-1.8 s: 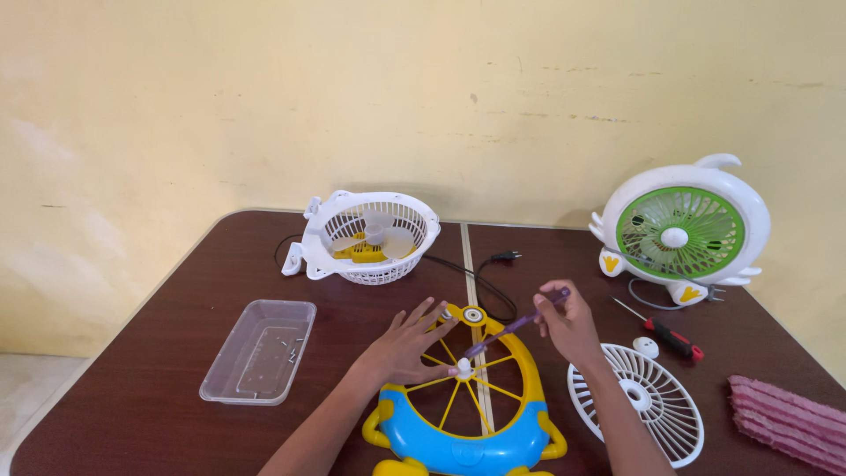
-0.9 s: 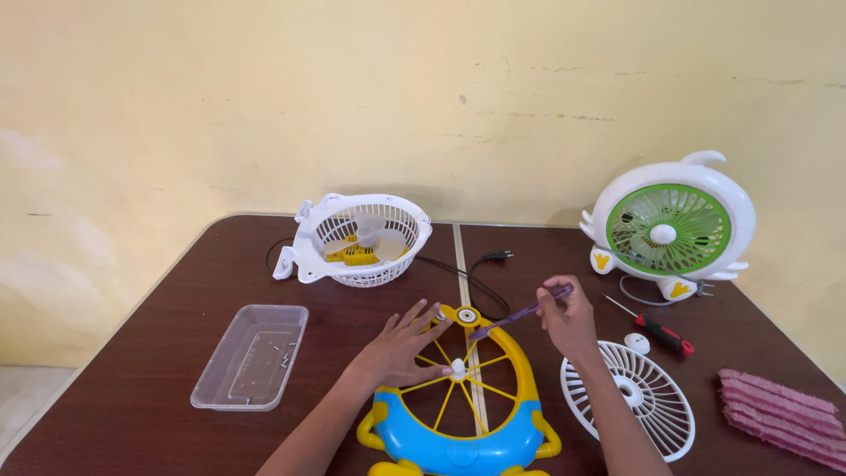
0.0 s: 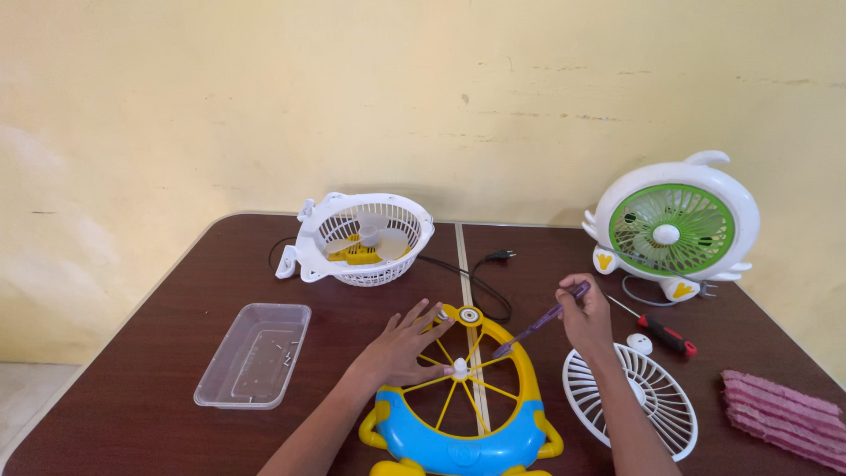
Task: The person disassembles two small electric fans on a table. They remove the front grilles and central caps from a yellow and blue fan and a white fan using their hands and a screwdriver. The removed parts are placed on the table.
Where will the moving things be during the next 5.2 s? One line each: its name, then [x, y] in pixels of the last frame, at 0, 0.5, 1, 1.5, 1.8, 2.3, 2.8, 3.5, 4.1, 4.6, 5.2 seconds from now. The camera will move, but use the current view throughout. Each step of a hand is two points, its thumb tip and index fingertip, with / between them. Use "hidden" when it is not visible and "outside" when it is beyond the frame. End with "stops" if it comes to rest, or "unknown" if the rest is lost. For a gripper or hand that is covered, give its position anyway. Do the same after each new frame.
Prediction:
purple toothbrush: [542, 320] [520, 326] [536, 325] [552, 320] [520, 335] [525, 337] [524, 333] [548, 335] [512, 344] [509, 338] [519, 356]
right hand: [560, 291]/[562, 286] [538, 296]/[540, 292] [554, 292]/[559, 289] [574, 289]/[577, 285] [534, 300]/[534, 296] [541, 303]/[541, 298] [539, 301]/[539, 297] [556, 293]/[557, 290] [525, 306]/[528, 305] [527, 306]/[529, 305] [524, 314]/[525, 309]

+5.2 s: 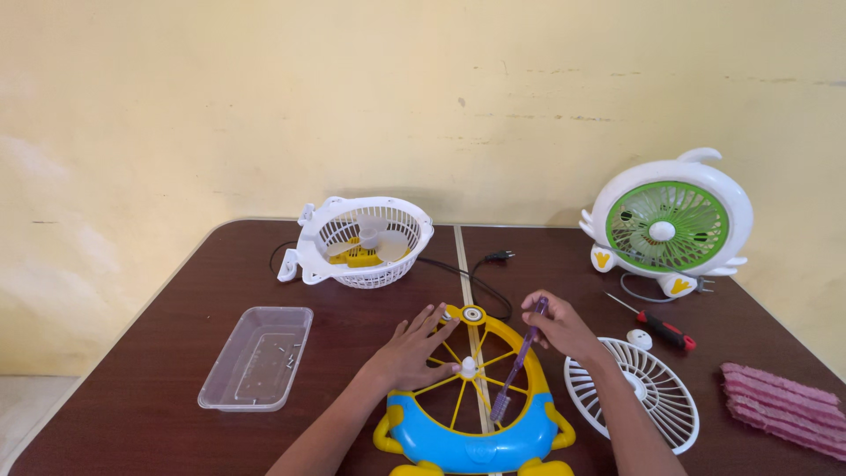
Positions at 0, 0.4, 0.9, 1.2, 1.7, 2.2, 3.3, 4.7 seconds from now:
purple toothbrush: [522, 356] [521, 351] [515, 337] [515, 337] [518, 336] [524, 354] [527, 340] [520, 326]
yellow and blue fan front grille: [471, 386] [470, 387] [470, 387] [469, 386] [470, 387] [473, 384] [469, 387] [450, 365]
left hand: [457, 371]/[454, 319] [457, 373]/[454, 320] [457, 373]/[454, 320] [457, 373]/[454, 319] [460, 373]/[455, 319] [460, 372]/[455, 318] [460, 376]/[467, 363] [447, 347]/[439, 337]
right hand: [526, 314]/[527, 309] [527, 310]/[528, 307] [530, 305]/[533, 303] [529, 304]/[531, 302] [532, 301]/[535, 300] [530, 309]/[532, 307] [542, 300]/[543, 294] [545, 291]/[545, 291]

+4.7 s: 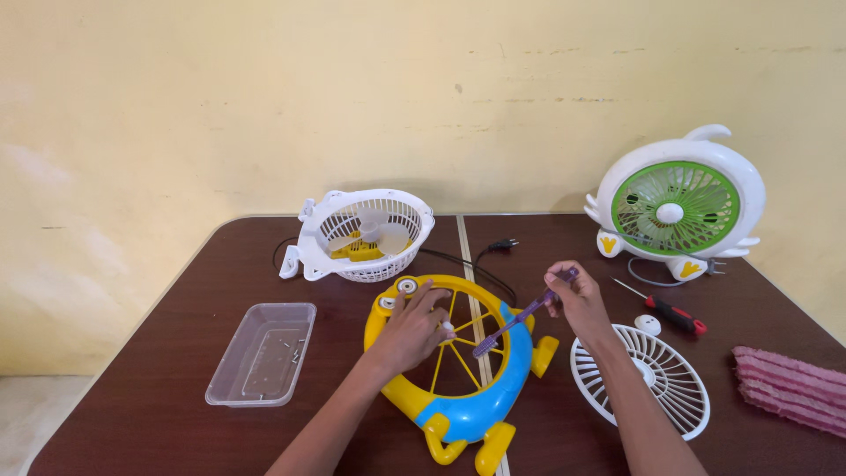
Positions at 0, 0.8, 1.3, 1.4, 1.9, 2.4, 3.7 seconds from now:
purple toothbrush: [525, 313] [514, 323] [516, 331] [529, 338] [512, 324] [528, 340] [529, 344]
yellow and blue fan front grille: [455, 353] [471, 370] stops
left hand: [451, 336]/[443, 326] [455, 336]/[455, 304] [440, 328]/[438, 301] stops
right hand: [550, 278]/[549, 278] [534, 289]/[533, 288] [532, 295]/[532, 294] stops

